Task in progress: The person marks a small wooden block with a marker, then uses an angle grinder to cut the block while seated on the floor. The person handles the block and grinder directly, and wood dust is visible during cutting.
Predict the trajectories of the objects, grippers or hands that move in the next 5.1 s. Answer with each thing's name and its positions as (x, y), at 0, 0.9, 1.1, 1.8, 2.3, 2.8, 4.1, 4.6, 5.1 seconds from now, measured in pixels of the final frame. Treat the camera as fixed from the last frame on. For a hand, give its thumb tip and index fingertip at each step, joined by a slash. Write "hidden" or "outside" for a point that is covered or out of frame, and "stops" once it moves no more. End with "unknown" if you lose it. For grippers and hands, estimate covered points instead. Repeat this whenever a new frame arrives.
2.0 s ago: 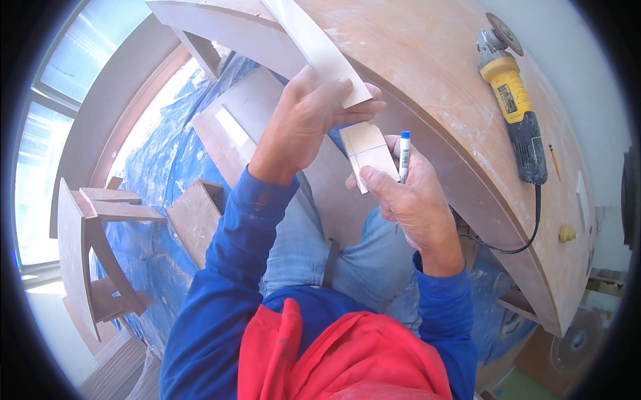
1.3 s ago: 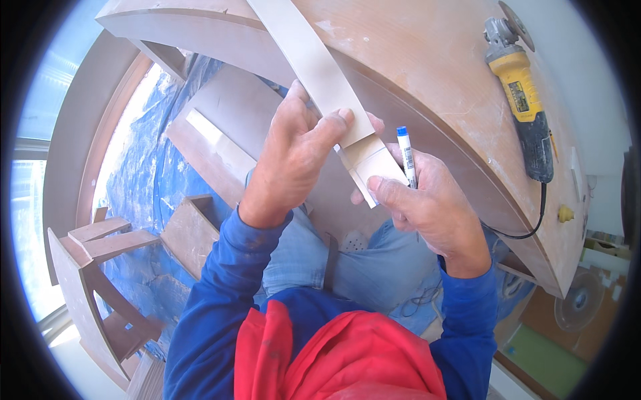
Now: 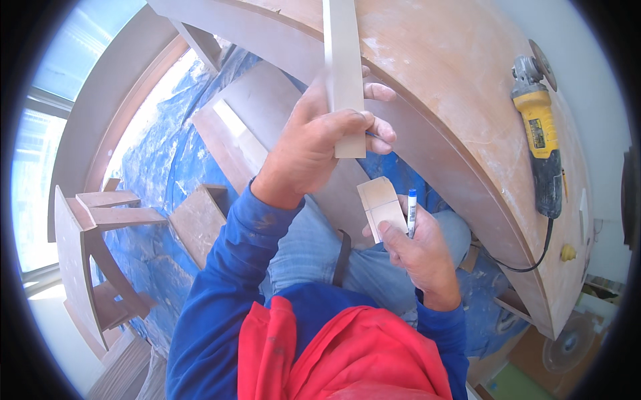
long white strip: (343, 50) (343, 63) (363, 86) (363, 102) (364, 103) (365, 101) (363, 102) (363, 94) (363, 62)
small marked wooden block: (382, 208) (374, 224) (365, 234) (361, 220) (366, 215) (365, 215) (361, 216) (364, 218) (367, 213)
white marker with blue cap: (412, 214) (403, 232) (389, 233) (385, 225) (389, 220) stops
left hand: (370, 103)/(370, 74) (361, 75)/(363, 82) (383, 112)/(374, 114) (375, 115)/(380, 112) (380, 117)/(376, 110) (382, 116)/(380, 106) (380, 118)/(382, 113) (383, 119)/(379, 110) (389, 95)/(389, 90)
right hand: (379, 223)/(378, 205) (372, 242)/(362, 231) (364, 239)/(352, 237) (366, 220)/(347, 224) (370, 215)/(353, 217) (370, 214)/(359, 202) (367, 216)/(351, 212) (368, 215)/(352, 215) (371, 217)/(356, 216)

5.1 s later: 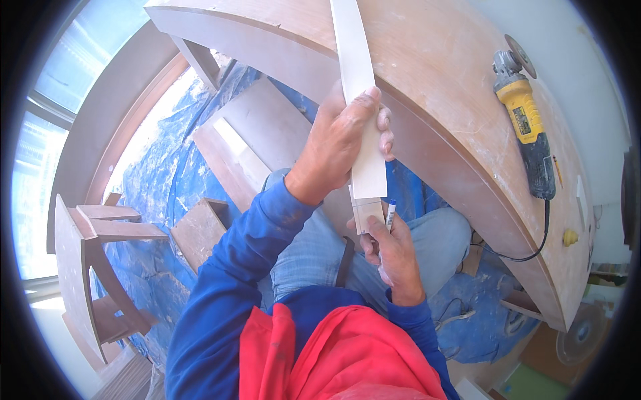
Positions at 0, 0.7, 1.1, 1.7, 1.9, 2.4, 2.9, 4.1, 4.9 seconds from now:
long white strip: (356, 68) (365, 82) (371, 64) (371, 64) (371, 64) (371, 64) hidden hidden hidden
small marked wooden block: (368, 212) (380, 207) (329, 207) (211, 254) stops
white marker with blue cap: (390, 220) (401, 213) (363, 183) (351, 201) (355, 210) (307, 293) stops
yellow angle grinder: (525, 121) (525, 121) (525, 121) (525, 121) (525, 121) (525, 121) (544, 186) (358, 274) (362, 236)
brown sanding disc: (521, 56) (521, 56) (521, 56) (521, 56) (521, 56) (521, 56) hidden (368, 233) (353, 207)
left hand: (380, 94)/(381, 93) (344, 45)/(353, 83) (307, 201)/(308, 195) (217, 257)/(215, 259) (203, 274)/(196, 278) (172, 322)/(162, 318) (262, 260)/(265, 236) (346, 250)/(358, 245) (376, 246)/(366, 241)
right hand: (372, 216)/(357, 217) (382, 218)/(377, 201) (341, 203)/(337, 201) (352, 202)/(352, 194) (355, 213)/(355, 204) (547, 180)/(565, 168) (530, 192)/(547, 173) (364, 220)/(351, 223) (373, 212)/(372, 196)

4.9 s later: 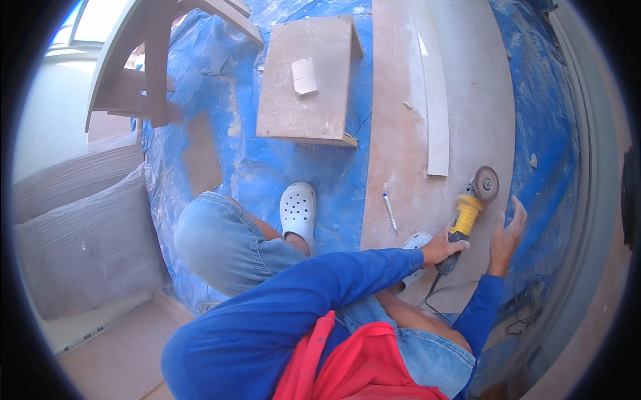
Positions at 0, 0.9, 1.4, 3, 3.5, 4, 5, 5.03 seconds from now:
brown sanding disc: (486, 184) (479, 192) (480, 192) (485, 233) stops
toothed metal cutting blade: hidden hidden hidden hidden hidden (543, 311) (436, 241) (437, 241)
left hand: (468, 245)/(458, 228) (460, 242)/(448, 231) (455, 238)/(446, 235) outside outside (448, 164)/(444, 174) (476, 199)/(483, 192) (477, 198)/(485, 192)
right hand: (500, 209)/(513, 195) (477, 197)/(485, 188) (478, 200)/(488, 187) unknown

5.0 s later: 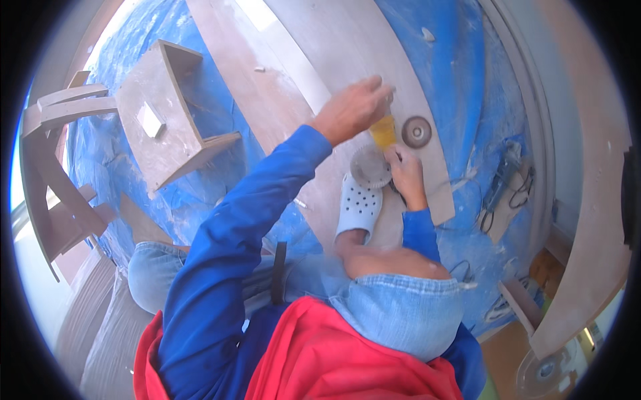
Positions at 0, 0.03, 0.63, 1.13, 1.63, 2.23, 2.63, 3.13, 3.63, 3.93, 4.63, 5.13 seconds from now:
toothed metal cutting blade: (371, 167) (371, 166) (370, 161) (370, 162) (379, 139) (373, 98) stops
small metal lock nut: hidden hidden hidden hidden hidden hidden hidden (414, 106) (379, 99) stops
left hand: (378, 104)/(382, 93) (379, 102)/(383, 92) (372, 97)/(376, 89) (373, 108)/(372, 89) (352, 92)/(359, 80) (363, 96)/(362, 94) (364, 95)/(364, 95) (347, 110)/(354, 110) (386, 139)/(368, 130) stops
right hand: (387, 151)/(387, 152) (387, 151)/(386, 152) (385, 147)/(385, 148) (385, 147)/(385, 149) (398, 129)/(396, 133) (393, 95)/(392, 97) (394, 95)/(394, 98) (404, 114)/(407, 99) (383, 107)/(380, 90) (382, 104)/(380, 90) (385, 104)/(384, 95) (387, 104)/(381, 94)

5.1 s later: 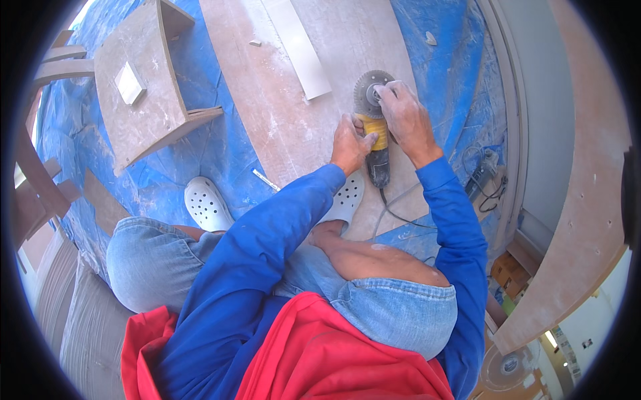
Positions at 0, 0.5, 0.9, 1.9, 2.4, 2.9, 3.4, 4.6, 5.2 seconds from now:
yellow angle grinder: (377, 136) (376, 135) (375, 138) (376, 135) (376, 135) (376, 135) (376, 135) (373, 133) (357, 176)
toothed metal cutting blade: (374, 92) (375, 93) (376, 92) (374, 92) (375, 92) (376, 92) (375, 92) (374, 96) (390, 110)
small metal lock nut: (376, 93) (374, 106) (373, 106) (379, 94) (379, 94) (377, 98) (379, 94) (376, 95) hidden
left hand: (376, 136)/(359, 126) (376, 137)/(358, 126) (375, 136)/(358, 125) (363, 97)/(354, 111) (362, 100)/(356, 106) (362, 103)/(356, 105) (363, 105)/(357, 106) (337, 100)/(350, 110) (348, 117)/(376, 116)
right hand: (385, 103)/(380, 91) (380, 104)/(389, 91) (373, 117)/(376, 100) (380, 101)/(382, 89) (377, 101)/(384, 89) (380, 107)/(383, 90) (378, 101)/(384, 90) (362, 147)/(385, 133) (391, 160)/(392, 146)

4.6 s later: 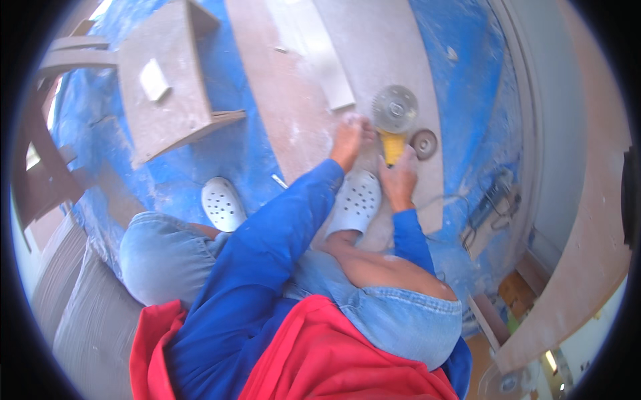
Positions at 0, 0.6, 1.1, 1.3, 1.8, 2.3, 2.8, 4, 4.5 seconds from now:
yellow angle grinder: (393, 146) (386, 180) (388, 194) (388, 202) (398, 209) (371, 133) (371, 72) (221, 115) (242, 121)
toothed metal cutting blade: (395, 109) (412, 124) (424, 138) (429, 149) (450, 162) (386, 49) outside (240, 23) (256, 43)
left hand: (359, 112)/(371, 121) (370, 129)/(396, 130) (380, 144)/(405, 143) (386, 149)/(413, 145) (404, 159)/(424, 154) (320, 69)/(367, 71) (148, 86)/(158, 54) (194, 128)/(247, 100) (220, 118)/(262, 107)
right hand: (381, 159)/(404, 146) (409, 174)/(410, 160) (438, 140)/(427, 117) (450, 150)/(425, 104) (474, 141)/(444, 118) (370, 166)/(375, 133) (355, 128)/(368, 91) (199, 161)/(226, 122) (224, 164)/(230, 136)

